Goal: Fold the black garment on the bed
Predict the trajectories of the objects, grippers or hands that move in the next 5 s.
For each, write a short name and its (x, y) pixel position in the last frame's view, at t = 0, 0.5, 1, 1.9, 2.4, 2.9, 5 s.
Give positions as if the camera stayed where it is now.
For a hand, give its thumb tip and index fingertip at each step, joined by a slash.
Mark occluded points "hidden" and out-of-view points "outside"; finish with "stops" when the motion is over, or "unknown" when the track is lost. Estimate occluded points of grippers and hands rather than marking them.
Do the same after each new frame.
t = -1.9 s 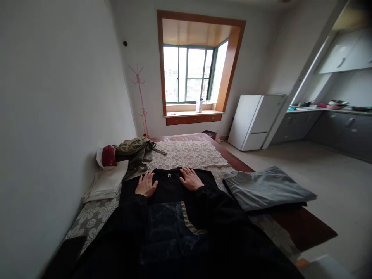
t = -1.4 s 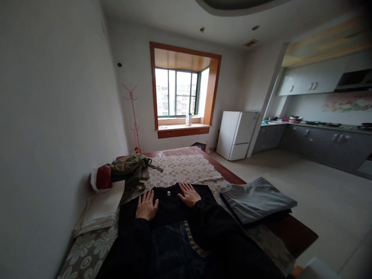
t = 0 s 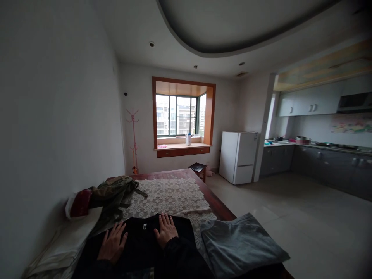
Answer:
black shirt with denim panel: (142, 254) (142, 254) (142, 254) (142, 254) (142, 254) (142, 254) outside
left hand: (125, 237)/(126, 225) (124, 241)/(124, 230) (114, 239)/(115, 234) (107, 268)/(111, 252) outside/(103, 271) outside unknown
right hand: (155, 230)/(160, 217) (155, 230)/(159, 217) (165, 227)/(168, 216) (169, 255)/(169, 238) (169, 274)/(172, 251) outside unknown

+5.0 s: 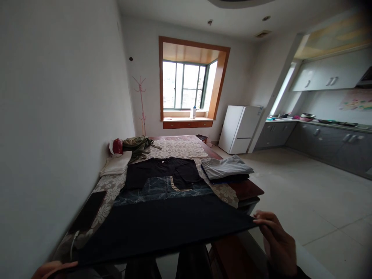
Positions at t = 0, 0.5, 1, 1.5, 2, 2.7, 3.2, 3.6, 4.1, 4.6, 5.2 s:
black shirt with denim panel: (166, 203) (169, 215) (169, 189) (167, 184) stops
right hand: (260, 225)/(256, 224) (278, 239)/(270, 235) (228, 176)/(226, 178) (196, 158)/(195, 159) (195, 159)/(194, 160) (181, 163)/(181, 161) (167, 170)/(170, 164) (166, 171)/(168, 164) (165, 173)/(163, 167) (165, 172)/(165, 166) (185, 168)/(187, 162)

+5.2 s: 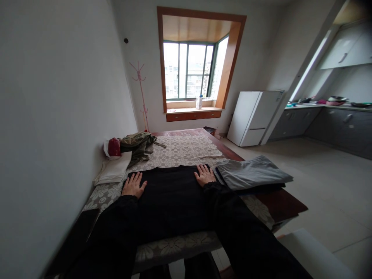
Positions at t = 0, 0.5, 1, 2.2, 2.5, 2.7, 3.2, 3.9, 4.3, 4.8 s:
left hand: (145, 182)/(141, 174) (142, 182)/(138, 174) (170, 207)/(169, 193) (130, 224)/(126, 208) (120, 243)/(123, 220) (112, 252)/(114, 227) (162, 262)/(168, 233) (103, 260)/(108, 240) (102, 256)/(107, 244) (99, 256)/(105, 243)
right hand: (195, 173)/(198, 166) (196, 173)/(199, 166) (176, 203)/(173, 192) (220, 206)/(219, 193) (228, 215)/(227, 199) (232, 221)/(230, 203) (187, 263)/(177, 231) (247, 235)/(240, 220) (248, 230)/(240, 222) (244, 222)/(242, 223)

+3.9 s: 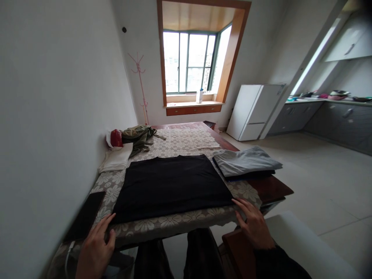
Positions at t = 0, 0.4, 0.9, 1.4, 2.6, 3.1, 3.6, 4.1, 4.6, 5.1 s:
black shirt with denim panel: (171, 184) (171, 185) (171, 185) (173, 184) (175, 204) (172, 194) (172, 194) (171, 196) (172, 194) (176, 193)
left hand: (112, 229)/(115, 215) (111, 225)/(114, 217) (108, 225)/(113, 217) (112, 219)/(116, 210) (89, 229)/(88, 227) (124, 182)/(123, 183) (125, 182)/(123, 184) (124, 184)/(124, 182) (125, 185)/(126, 184) (167, 190)/(167, 179)
right hand: (237, 211)/(232, 200) (238, 208)/(231, 202) (235, 201)/(233, 203) (233, 194)/(231, 192) (256, 201)/(255, 199) (219, 174)/(217, 172) (217, 173)/(216, 173) (216, 173)/(215, 171) (217, 175)/(212, 174) (181, 188)/(180, 176)

